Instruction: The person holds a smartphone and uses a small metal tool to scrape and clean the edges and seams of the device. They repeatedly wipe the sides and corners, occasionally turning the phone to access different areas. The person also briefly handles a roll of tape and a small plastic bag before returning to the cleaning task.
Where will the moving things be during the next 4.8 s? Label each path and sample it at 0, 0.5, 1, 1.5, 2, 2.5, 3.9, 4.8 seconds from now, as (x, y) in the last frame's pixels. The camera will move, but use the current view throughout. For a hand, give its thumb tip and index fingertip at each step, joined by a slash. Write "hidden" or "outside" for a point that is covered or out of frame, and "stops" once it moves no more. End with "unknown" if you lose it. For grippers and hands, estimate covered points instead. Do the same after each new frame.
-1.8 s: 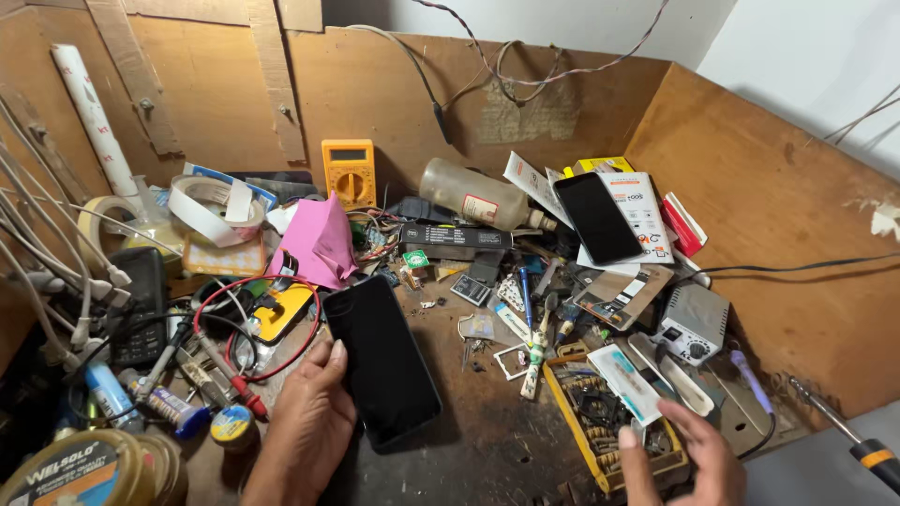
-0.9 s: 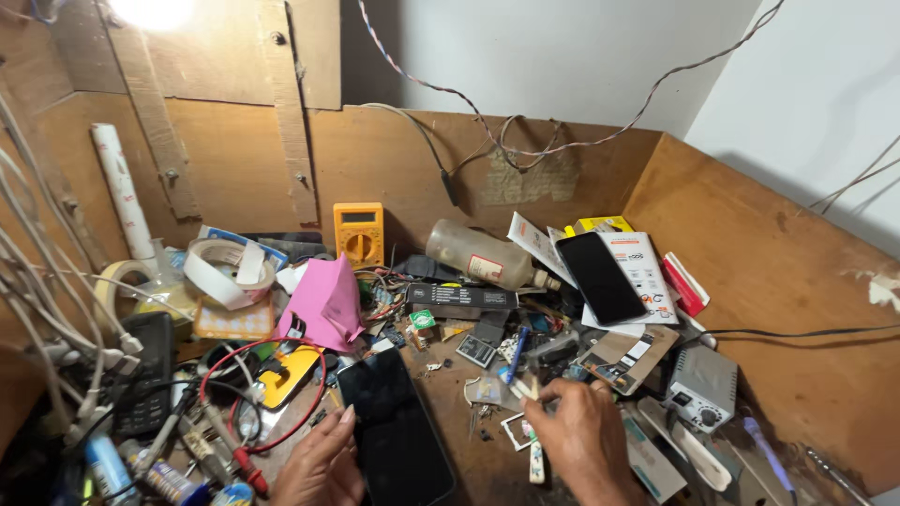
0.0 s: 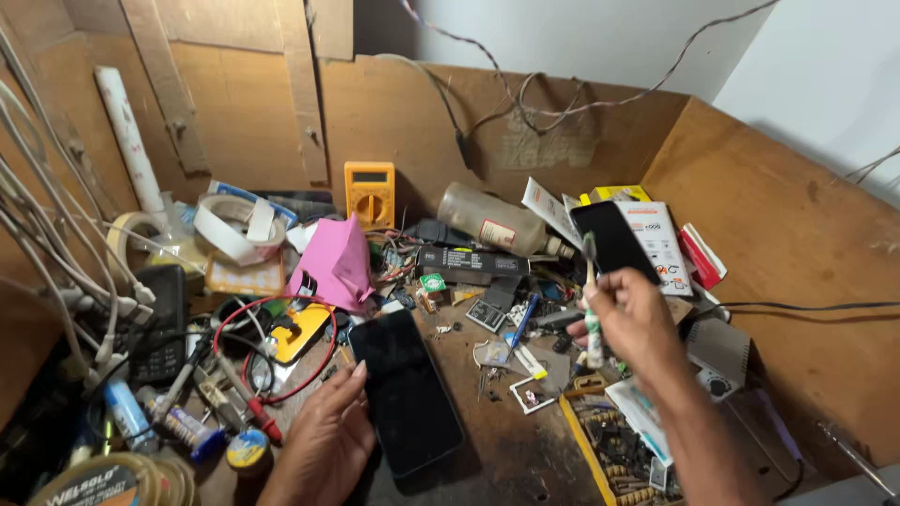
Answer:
white and green glue tube: (592, 323) (562, 312) (589, 278) (586, 283) (577, 298) (572, 297) (570, 323) (570, 323)
small thin metal tool: hidden hidden hidden hidden hidden hidden (495, 366) (518, 346)
right hand: (589, 296)/(587, 298) (579, 327)/(558, 304) (574, 295)/(575, 288) (566, 295)/(581, 283) (569, 313)/(592, 294) (570, 306)/(578, 295) (496, 378)/(494, 367) (523, 352)/(532, 351)

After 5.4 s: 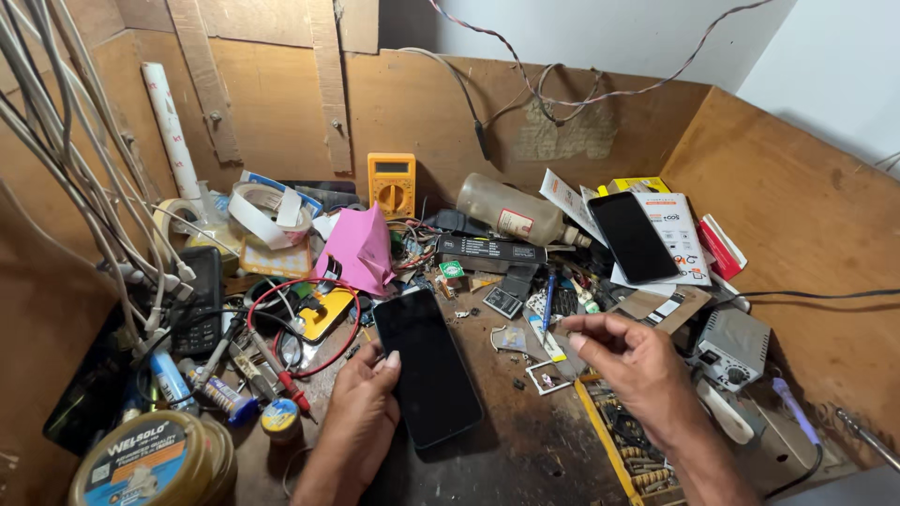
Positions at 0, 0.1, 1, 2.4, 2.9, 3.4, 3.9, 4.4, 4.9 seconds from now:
black smartphone with teal edge: (427, 368) (426, 365) (408, 315) (398, 319) stops
small thin metal tool: (562, 332) (560, 334) (490, 345) (473, 360) (479, 375) (483, 360) (471, 349) (443, 347) (441, 346)
left hand: (395, 356)/(399, 337) (395, 350)/(407, 335) (396, 293)/(402, 282) (396, 304)/(402, 295) (404, 311)/(406, 292) (404, 310)/(406, 295) (401, 308)/(404, 295) stops
right hand: (575, 343)/(563, 327) (573, 350)/(569, 331) (501, 350)/(497, 335) (477, 363)/(475, 354) (483, 377)/(484, 376) (499, 361)/(493, 361) (489, 348)/(483, 348) (458, 347)/(461, 338) (455, 345)/(459, 340)

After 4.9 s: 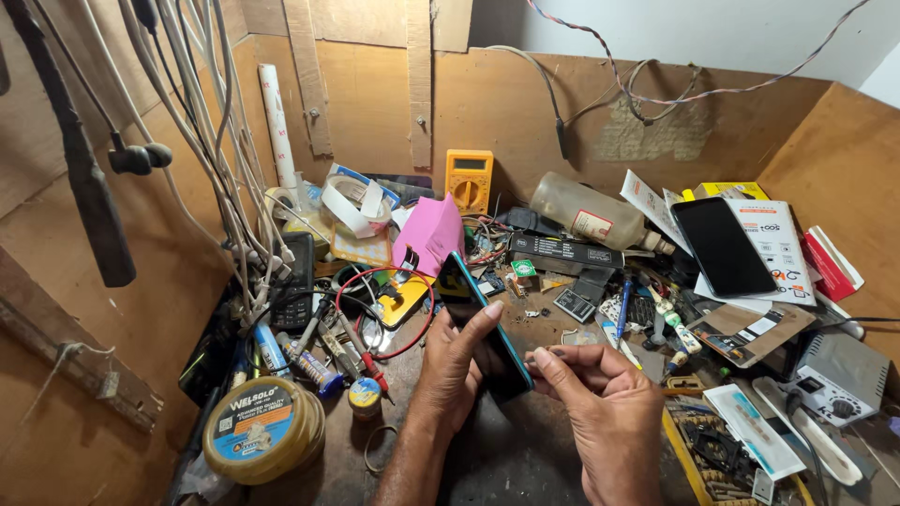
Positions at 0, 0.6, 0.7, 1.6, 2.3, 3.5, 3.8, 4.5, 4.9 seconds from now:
black smartphone with teal edge: (487, 327) (485, 324) (486, 325) (487, 323) (489, 323) (492, 327) (494, 330) (501, 358) (504, 361)
small thin metal tool: (530, 357) (532, 353) (532, 354) (534, 354) (538, 354) (535, 356) (536, 356) (581, 367) (576, 368)
left hand: (490, 310)/(483, 297) (493, 308)/(488, 294) (493, 305)/(490, 294) (501, 306)/(491, 287) (506, 309)/(494, 291) (506, 312)/(499, 294) (507, 312)/(502, 296) (535, 342)/(493, 327) (538, 343)/(484, 327)
right hand: (546, 357)/(549, 352) (543, 351)/(547, 347) (543, 350)/(549, 346) (542, 356)/(548, 353) (545, 359)/(549, 355) (560, 354)/(558, 353) (558, 355)/(554, 350) (581, 369)/(589, 366) (574, 373)/(579, 364)

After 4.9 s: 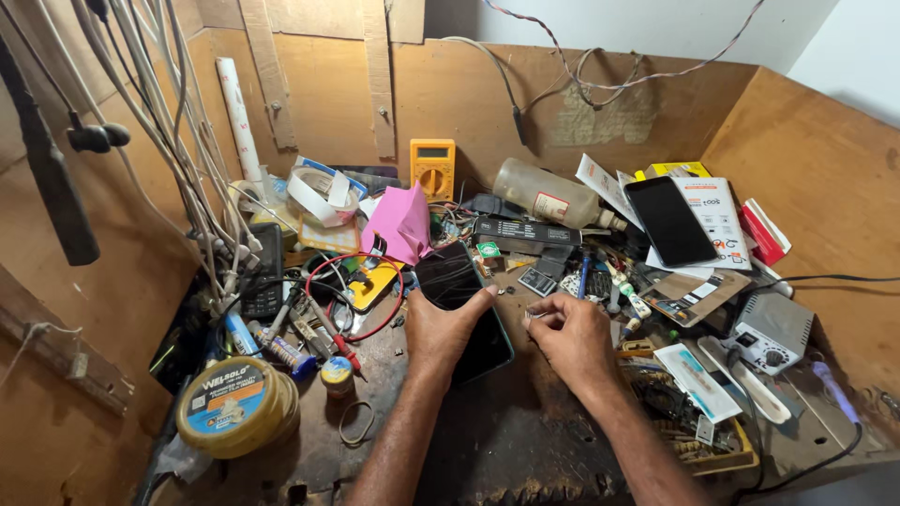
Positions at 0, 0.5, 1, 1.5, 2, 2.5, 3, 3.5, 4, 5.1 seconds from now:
black smartphone with teal edge: (464, 312) (466, 311) (467, 314) (467, 312) (466, 310) (467, 312) (469, 316) (467, 316) (469, 316) (456, 292)
small thin metal tool: (530, 318) (513, 330) (509, 344) (507, 348) (500, 355) (511, 347) (515, 354) (518, 356) (534, 356) (531, 324)
left hand: (492, 291)/(446, 285) (493, 294)/(432, 292) (497, 299)/(432, 295) (496, 300)/(428, 287) (497, 300)/(431, 289) (496, 302)/(432, 291) (500, 306)/(435, 293) (500, 307)/(437, 292) (501, 307)/(439, 292) (479, 278)/(466, 271)
right hand: (529, 322)/(534, 314) (522, 330)/(526, 330) (513, 344)/(517, 346) (510, 350)/(512, 351) (506, 349)/(515, 357) (520, 345)/(521, 359) (522, 349)/(527, 366) (524, 350)/(530, 367) (540, 351)/(540, 366) (538, 332)/(533, 326)

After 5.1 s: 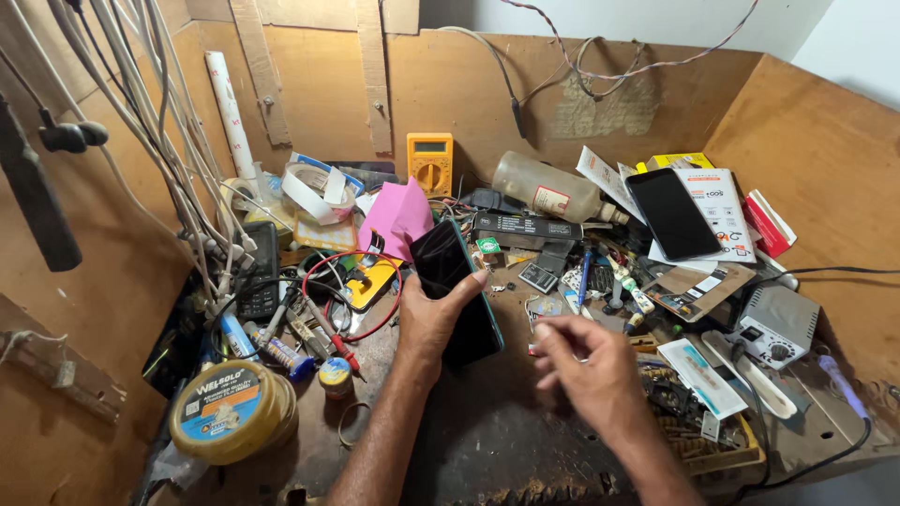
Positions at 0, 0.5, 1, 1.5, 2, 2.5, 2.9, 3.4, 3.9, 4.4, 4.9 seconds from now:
black smartphone with teal edge: (457, 292) (453, 290) (453, 288) (454, 285) (448, 276) (437, 277) (437, 283) (434, 289) stops
small thin metal tool: (536, 325) (499, 332) (497, 331) (497, 326) (488, 308) (477, 305) (478, 309) (476, 315) (478, 321) (522, 310) (509, 324)
left hand: (481, 277)/(467, 270) (476, 273)/(453, 266) (477, 275)/(451, 266) (480, 272)/(451, 263) (475, 265)/(447, 256) (464, 263)/(439, 254) (467, 269)/(443, 260) (464, 273)/(431, 265) (465, 279)/(432, 272) (462, 279)/(438, 268) (456, 275)/(440, 267)
right hand: (544, 334)/(538, 327) (503, 337)/(497, 332) (502, 335)/(493, 339) (499, 329)/(493, 333) (489, 314)/(485, 315) (477, 311)/(476, 311) (477, 316)/(477, 322) (478, 323)/(477, 327) (479, 324)/(474, 335) (533, 312)/(524, 319) (518, 329)/(508, 326)

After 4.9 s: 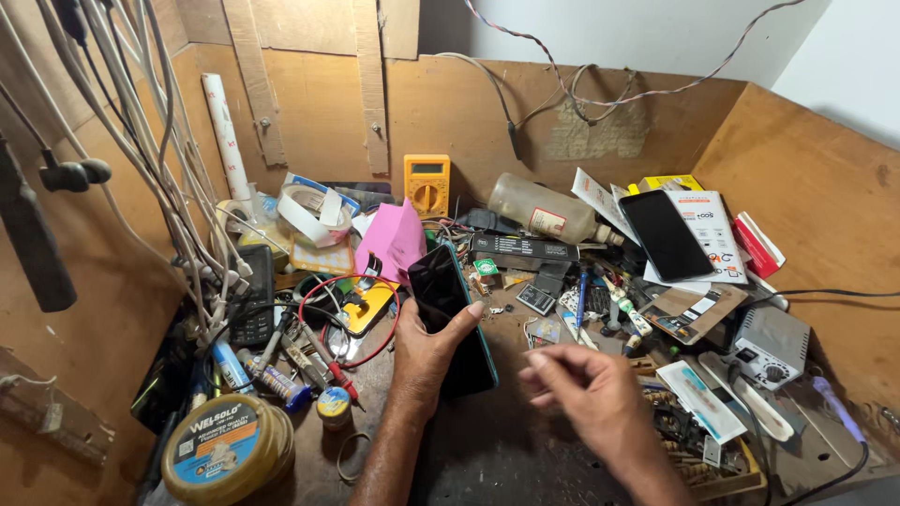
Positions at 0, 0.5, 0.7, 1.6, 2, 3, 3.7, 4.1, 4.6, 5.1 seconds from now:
black smartphone with teal edge: (453, 320) (455, 321) (454, 320) (457, 317) (457, 322) (465, 325) (469, 329) (477, 336) (470, 336) (469, 345)
small thin metal tool: (529, 356) (495, 359) (495, 359) (495, 348) (493, 338) (483, 279) (484, 256) (496, 262) (513, 358) (523, 401)
left hand: (477, 307)/(459, 297) (481, 308)/(457, 295) (481, 308)/(456, 294) (488, 306)/(456, 292) (478, 299)/(451, 296) (474, 287)/(450, 301) (498, 302)/(468, 303) (509, 313)/(471, 306) (490, 308)/(469, 311) (487, 315)/(466, 325)
right hand: (539, 361)/(527, 357) (500, 365)/(493, 361) (499, 365)/(492, 361) (499, 352)/(494, 353) (495, 342)/(489, 345) (484, 284)/(483, 291) (488, 255)/(475, 256) (502, 262)/(488, 263) (520, 367)/(511, 355) (527, 410)/(515, 392)

